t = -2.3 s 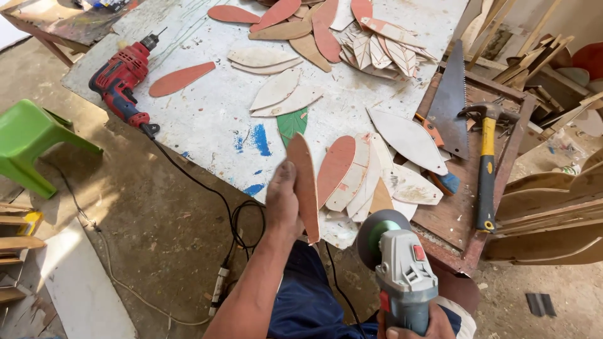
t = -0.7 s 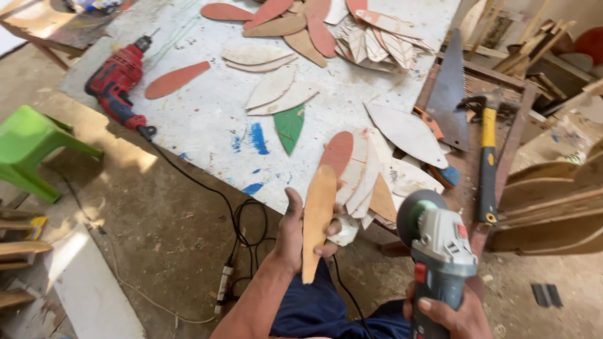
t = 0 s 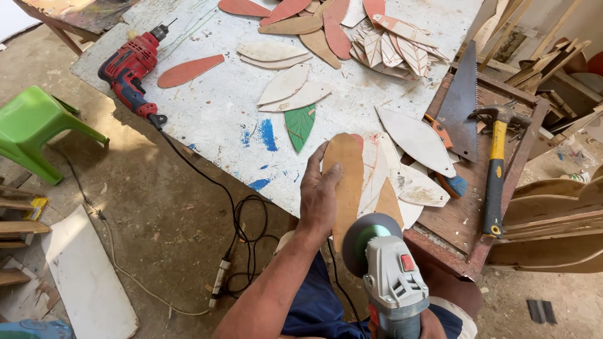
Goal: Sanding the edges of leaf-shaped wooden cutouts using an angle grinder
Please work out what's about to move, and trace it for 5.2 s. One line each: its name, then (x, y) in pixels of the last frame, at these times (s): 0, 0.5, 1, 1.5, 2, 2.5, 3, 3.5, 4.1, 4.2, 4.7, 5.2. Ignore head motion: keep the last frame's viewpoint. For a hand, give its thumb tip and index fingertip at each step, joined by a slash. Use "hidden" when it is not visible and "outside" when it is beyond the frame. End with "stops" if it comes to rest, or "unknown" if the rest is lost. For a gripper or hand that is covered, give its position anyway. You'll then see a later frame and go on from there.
gray and blue angle grinder: (394, 282) (421, 271) (445, 270) (411, 274) (411, 278) (410, 281) (402, 277) (416, 290) (418, 285) (409, 283) (418, 279) (397, 253)
red and tan petal-shaped wooden cutout: (344, 188) (351, 238) (343, 271) (356, 218) (345, 182) (332, 176) (351, 229) (335, 249) (335, 243) (337, 240) (315, 209) (334, 223)
left hand: (336, 165)/(329, 143) (357, 210)/(362, 187) (350, 257)/(364, 231) (353, 192)/(354, 171) (337, 159)/(339, 145) (324, 148)/(319, 133) (358, 199)/(360, 184) (349, 240)/(361, 228) (337, 252)/(313, 233) (335, 245)/(318, 232) (309, 189)/(305, 195) (324, 205)/(328, 194)
right hand: (378, 319)/(385, 298) (402, 330)/(391, 312) (425, 308)/(416, 282) (398, 317)/(384, 294) unknown

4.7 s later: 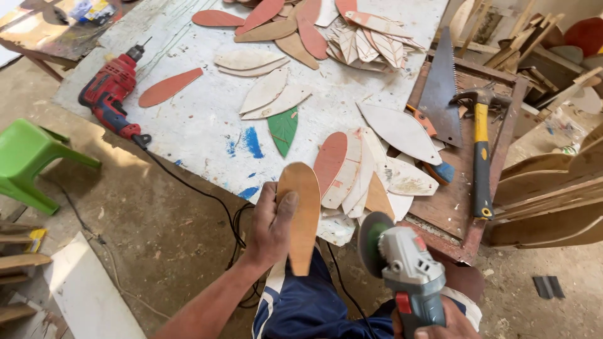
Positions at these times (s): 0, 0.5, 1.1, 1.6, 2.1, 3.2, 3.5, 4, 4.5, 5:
gray and blue angle grinder: (412, 275) (385, 252) (399, 265) (384, 257) (384, 255) (390, 260) (365, 267) (397, 249) (434, 246) (440, 252)
red and tan petal-shaped wooden cutout: (301, 217) (321, 228) (282, 178) (309, 196) (315, 199) (317, 201) (346, 188) (330, 249) (336, 263) (315, 220)
left hand: (292, 197)/(290, 203) (308, 212)/(313, 200) (257, 169)/(251, 166) (291, 187)/(290, 185) (299, 191)/(298, 193) (319, 176)/(336, 196) (327, 177)/(346, 188) (360, 216)/(348, 231) (305, 214)/(366, 222) (307, 202)/(341, 187)
right hand: (416, 331)/(395, 315) (379, 301)/(367, 260) (390, 313)/(379, 292) (366, 310)/(365, 275) (363, 302)/(365, 258) (374, 312)/(368, 279) (355, 324)/(353, 305) (381, 296)/(381, 271) (413, 276)/(414, 251) (417, 288)/(414, 260)

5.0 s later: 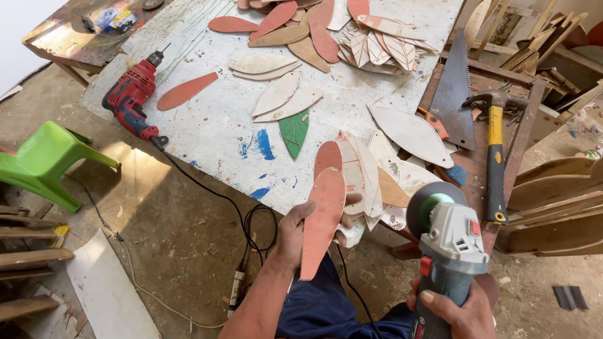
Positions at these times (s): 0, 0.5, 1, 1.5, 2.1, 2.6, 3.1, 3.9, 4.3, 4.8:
gray and blue angle grinder: (449, 256) (424, 256) (414, 256) (365, 256) (426, 247) (397, 252) (415, 257) (418, 259) (428, 255) (428, 255)
red and tan petal-shaped wooden cutout: (322, 221) (309, 184) (330, 191) (338, 192) (318, 221) (335, 236) (336, 235) (332, 231) (323, 231) (312, 210)
left hand: (314, 203)/(349, 189) (290, 174)/(280, 156) (298, 182)/(281, 173) (306, 197)/(316, 185) (288, 228)/(296, 214) (307, 233)/(321, 224) (312, 244)/(319, 221) (303, 243)/(310, 232) (292, 245)/(298, 230) (287, 236)/(289, 219)
right hand: (425, 292)/(423, 264) (401, 295)/(401, 271) (391, 294)/(392, 271) (353, 304)/(355, 274) (402, 285)/(401, 256) (379, 298)/(380, 265) (390, 301)/(395, 270) (393, 290)/(396, 264) (403, 283)/(407, 259) (403, 285)/(407, 261)

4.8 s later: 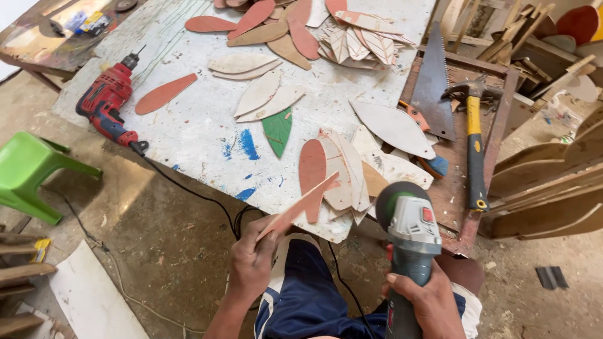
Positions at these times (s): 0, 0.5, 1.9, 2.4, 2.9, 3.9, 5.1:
gray and blue angle grinder: (412, 245) (414, 248) hidden hidden (393, 241) (397, 249) (374, 258)
red and tan petal-shaped wooden cutout: (297, 207) (310, 197) (317, 161) stops
white leaf-shaped cutout with orange-stained back: (258, 94) (258, 94) (258, 94) (257, 87) (305, 140) (316, 222) (326, 226)
left hand: (273, 236)/(274, 218) (295, 202)/(288, 184) (293, 124)/(288, 119) (266, 94)/(244, 84) (294, 132)/(293, 123) (312, 211)/(318, 199) (338, 191)/(340, 196)

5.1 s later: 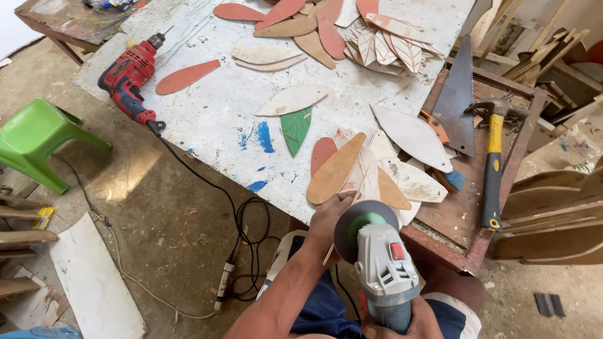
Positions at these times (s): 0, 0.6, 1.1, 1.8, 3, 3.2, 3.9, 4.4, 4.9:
gray and blue angle grinder: (384, 268) (423, 264) (430, 266) (395, 267) (371, 276) (390, 267) (434, 258) (427, 259) (395, 248)
white leaf-shaped cutout with orange-stained back: (341, 231) (335, 250) (326, 199) (332, 210) (318, 258) (325, 254) (286, 238) (274, 262) (309, 190)
left hand: (356, 197)/(357, 202) (346, 233)/(361, 233) (312, 183)/(324, 188) (328, 187)/(341, 170) (349, 209)/(361, 203) (348, 213)/(358, 212) (257, 202)/(320, 193) (289, 246)/(303, 219) (315, 194)/(308, 183)
right hand: (362, 325)/(370, 289) (408, 311)/(396, 291) (403, 308)/(400, 297) (370, 324)/(373, 299) (355, 331)/(366, 281) (371, 325)/(373, 294) (407, 296)/(406, 272) (405, 299)/(401, 272) (378, 302)/(379, 261)

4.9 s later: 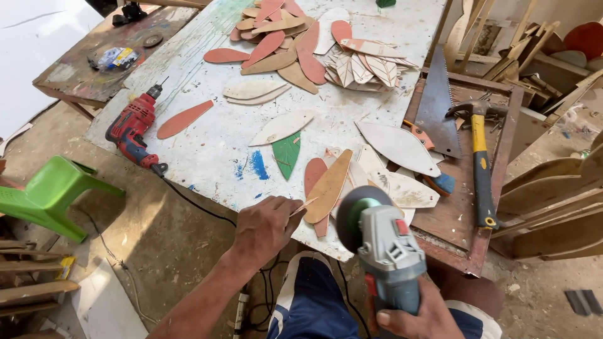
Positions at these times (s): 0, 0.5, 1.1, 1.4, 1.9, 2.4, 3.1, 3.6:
gray and blue angle grinder: (389, 256) (372, 253) (385, 244) (384, 244) (380, 244) (381, 246) (393, 247) (376, 255)
white leaf-shaped cutout with orange-stained back: (297, 210) (310, 223) (307, 216) (316, 213) (319, 214) (321, 212) (311, 206) (286, 198)
left hand: (306, 213)/(299, 204) (309, 211)/(312, 207) (310, 224)/(311, 207) (310, 217)/(317, 204) (311, 220)/(324, 206) (315, 218)/(322, 204) (300, 210)/(310, 189) (301, 197)/(307, 179)
right hand: (377, 313)/(377, 272) (365, 303)/(359, 283) (381, 285)/(366, 262) (378, 282)/(364, 257) (370, 286)/(368, 275) (370, 288)/(370, 277) (380, 285)/(374, 259) (365, 299)/(360, 275)

